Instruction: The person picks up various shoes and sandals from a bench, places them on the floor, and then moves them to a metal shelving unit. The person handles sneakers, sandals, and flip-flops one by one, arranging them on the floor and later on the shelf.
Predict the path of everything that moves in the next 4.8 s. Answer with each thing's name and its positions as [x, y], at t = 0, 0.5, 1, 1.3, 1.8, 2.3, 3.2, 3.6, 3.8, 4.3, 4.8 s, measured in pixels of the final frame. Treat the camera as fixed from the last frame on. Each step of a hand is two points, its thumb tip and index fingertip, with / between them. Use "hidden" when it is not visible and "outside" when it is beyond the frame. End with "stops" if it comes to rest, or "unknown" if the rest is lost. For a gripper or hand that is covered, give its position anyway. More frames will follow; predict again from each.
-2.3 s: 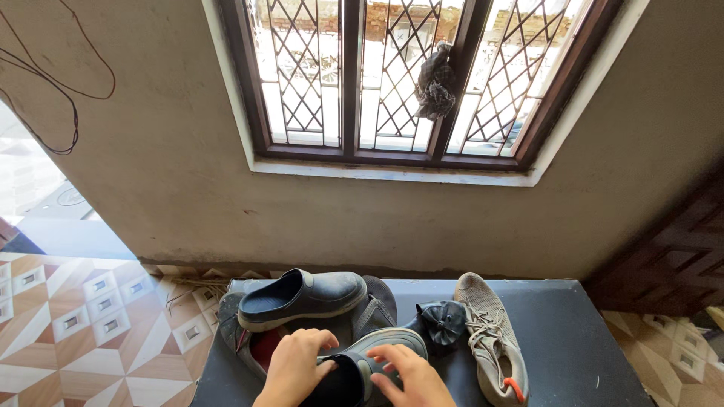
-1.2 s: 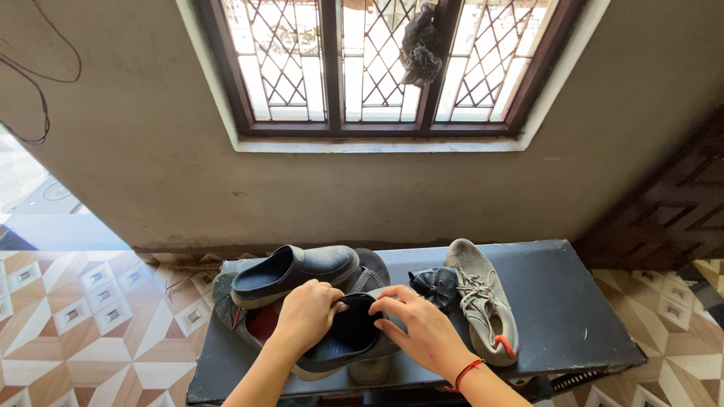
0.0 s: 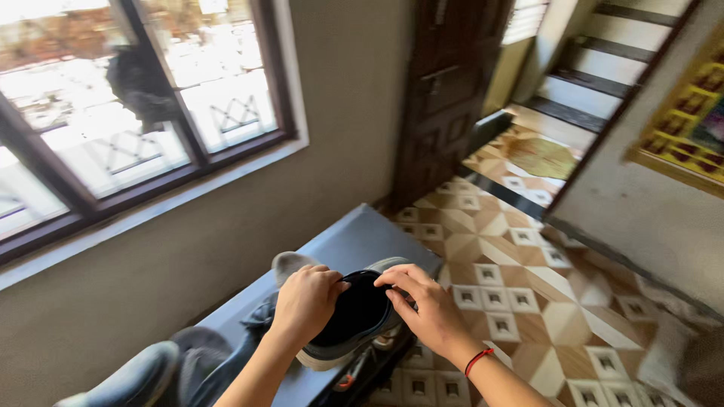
blue slip-on clog: [354, 311] [493, 315] [657, 332] outside outside outside outside outside outside stops
left hand: [345, 284]/[339, 286] [466, 288]/[458, 288] [600, 304]/[589, 304] [675, 328]/[660, 329] outside outside outside outside outside outside outside
right hand: [389, 292]/[381, 283] [521, 309]/[510, 296] [676, 340]/[659, 328] outside outside outside outside outside outside outside outside

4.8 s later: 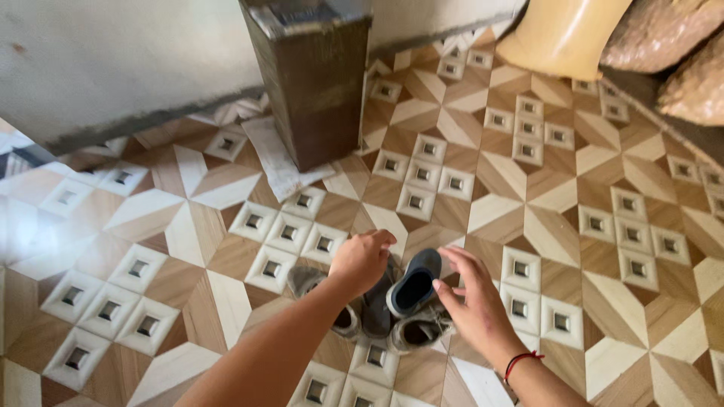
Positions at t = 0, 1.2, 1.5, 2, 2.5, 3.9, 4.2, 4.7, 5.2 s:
left hand: [385, 249]/[393, 242] outside unknown

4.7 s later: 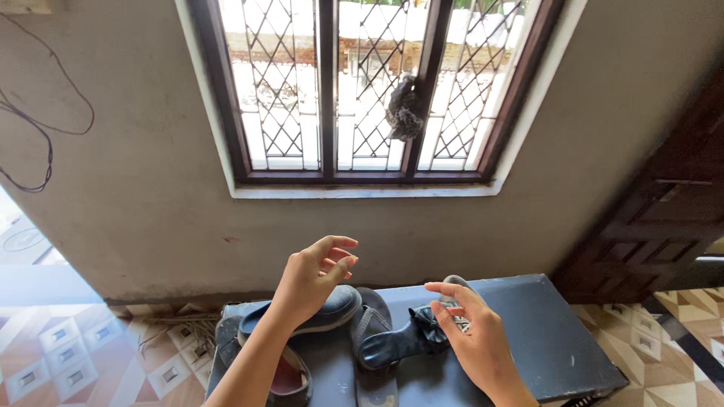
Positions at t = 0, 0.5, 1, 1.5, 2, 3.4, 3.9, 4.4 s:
blue slip-on clog: [311, 310] [314, 316] [310, 321] [312, 323] [324, 307] [521, 342] outside outside
left hand: [349, 261]/[353, 244] [306, 281]/[301, 284] [314, 284]/[304, 300] [317, 293]/[309, 307] [326, 284]/[318, 298] [552, 332]/[532, 332] outside outside
right hand: [434, 301]/[428, 286] [370, 294]/[368, 283] [364, 303]/[366, 285] [371, 306]/[372, 289] [389, 300]/[390, 282] [661, 389]/[662, 362] outside outside

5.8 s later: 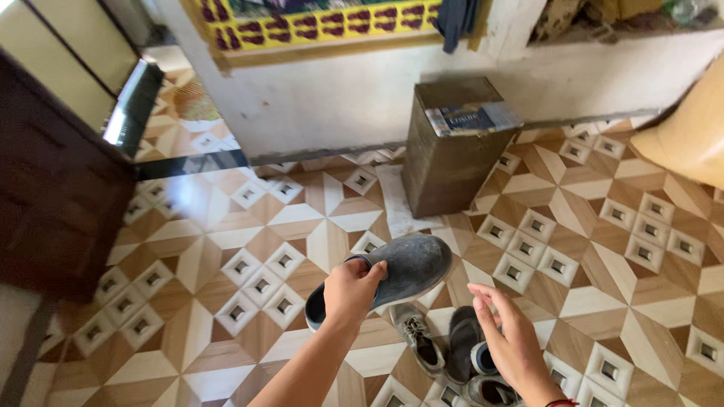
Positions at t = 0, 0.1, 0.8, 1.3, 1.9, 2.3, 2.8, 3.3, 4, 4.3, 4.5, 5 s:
blue slip-on clog: [381, 279] [389, 275] [428, 273] [436, 273] [442, 277] [454, 295] [454, 295] [454, 295] hidden hidden hidden hidden
left hand: [383, 264]/[376, 274] [391, 269]/[384, 279] [424, 278]/[417, 279] [432, 280]/[428, 277] [431, 293]/[438, 282] [474, 298]/[475, 285] [487, 313]/[487, 297] [486, 320]/[484, 299] outside outside unknown
right hand: [478, 303]/[473, 288] [478, 307]/[474, 294] [468, 303]/[468, 295] [472, 306]/[472, 300] [476, 314]/[476, 309] [501, 321]/[499, 313] [546, 342]/[536, 328] [540, 333]/[525, 310] outside outside outside unknown

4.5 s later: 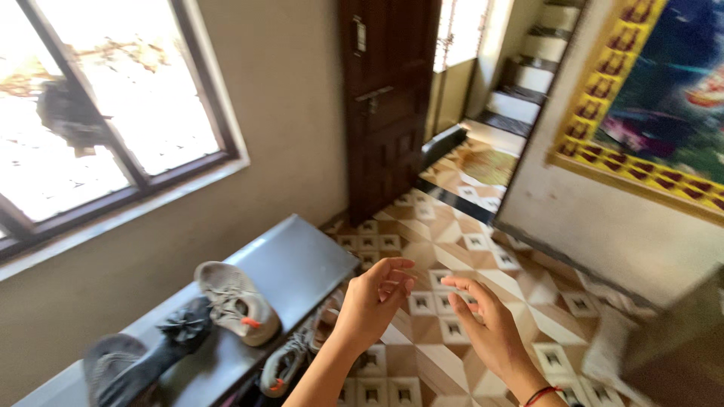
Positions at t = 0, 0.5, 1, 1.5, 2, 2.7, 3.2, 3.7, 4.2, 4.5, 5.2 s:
black sandal with flower bow: [161, 350] [161, 350] [161, 350] [161, 350] [176, 344] [179, 354] [173, 351] [179, 335] [183, 307] [185, 297] [253, 265]
left hand: [407, 285]/[409, 267] [273, 271]/[278, 251] [175, 285]/[178, 267] [146, 318]/[138, 311] [178, 331]/[167, 337] [197, 339]/[185, 343] [190, 337]/[184, 336] [182, 331]/[177, 327] [185, 302]/[179, 303] [202, 289]/[194, 282] [265, 281]/[266, 257]
right hand: [451, 295]/[445, 283] [346, 276]/[342, 265] [270, 274]/[268, 266] [220, 279]/[217, 275] [214, 288]/[210, 285] [225, 300]/[220, 298] [218, 307]/[212, 305] [203, 308]/[199, 303] [200, 280]/[201, 279] [214, 271]/[215, 271] [298, 258]/[294, 260]

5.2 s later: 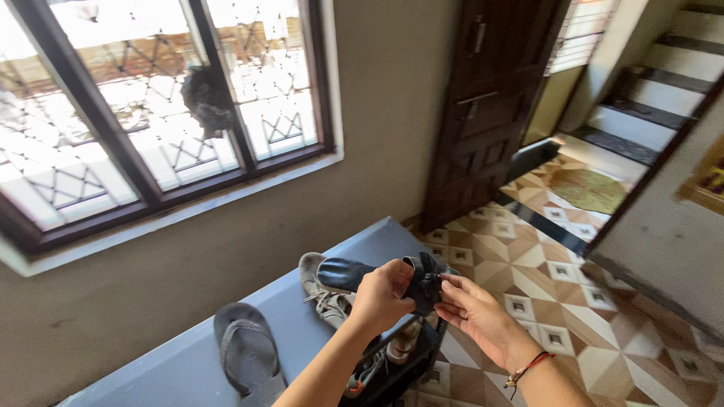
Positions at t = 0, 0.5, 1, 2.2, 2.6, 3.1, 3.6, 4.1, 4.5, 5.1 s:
black sandal with flower bow: [390, 280] [483, 299] [602, 348] outside outside outside outside outside outside hidden
left hand: [412, 303]/[410, 276] [486, 323]/[494, 291] [586, 358]/[598, 330] outside outside outside outside outside outside outside
right hand: [449, 283]/[436, 282] [551, 317]/[530, 311] [694, 375]/[654, 367] outside outside outside outside outside outside outside

